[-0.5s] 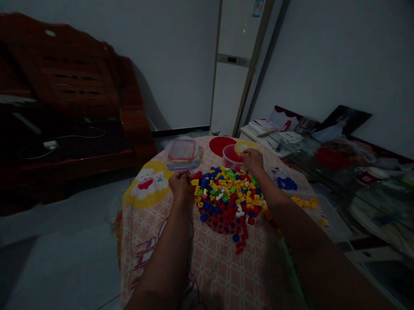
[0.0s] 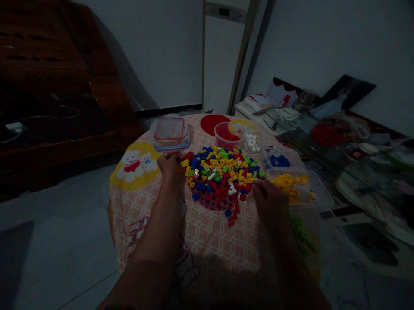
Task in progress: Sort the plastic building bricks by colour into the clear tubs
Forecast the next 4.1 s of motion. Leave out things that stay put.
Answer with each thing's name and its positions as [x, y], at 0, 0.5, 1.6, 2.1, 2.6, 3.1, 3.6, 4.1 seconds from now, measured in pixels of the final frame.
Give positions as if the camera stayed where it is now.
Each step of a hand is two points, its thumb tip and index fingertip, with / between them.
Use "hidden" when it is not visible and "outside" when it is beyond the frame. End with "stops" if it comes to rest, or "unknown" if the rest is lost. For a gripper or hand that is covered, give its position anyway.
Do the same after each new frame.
right hand: [254, 186]/[249, 184] [247, 188]/[246, 188] [240, 168]/[236, 164] [241, 195]/[241, 191] [238, 199]/[237, 193] [239, 201]/[236, 191] [246, 196]/[241, 191] [242, 189]/[240, 187]

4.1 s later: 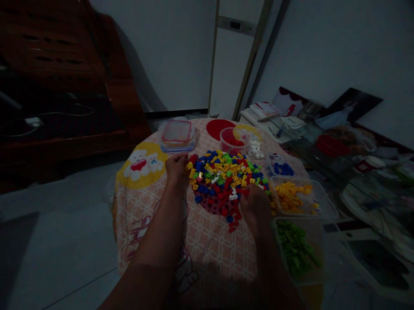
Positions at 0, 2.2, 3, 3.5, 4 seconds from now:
small red brick: hidden hidden [222, 194] [225, 182] [238, 136]

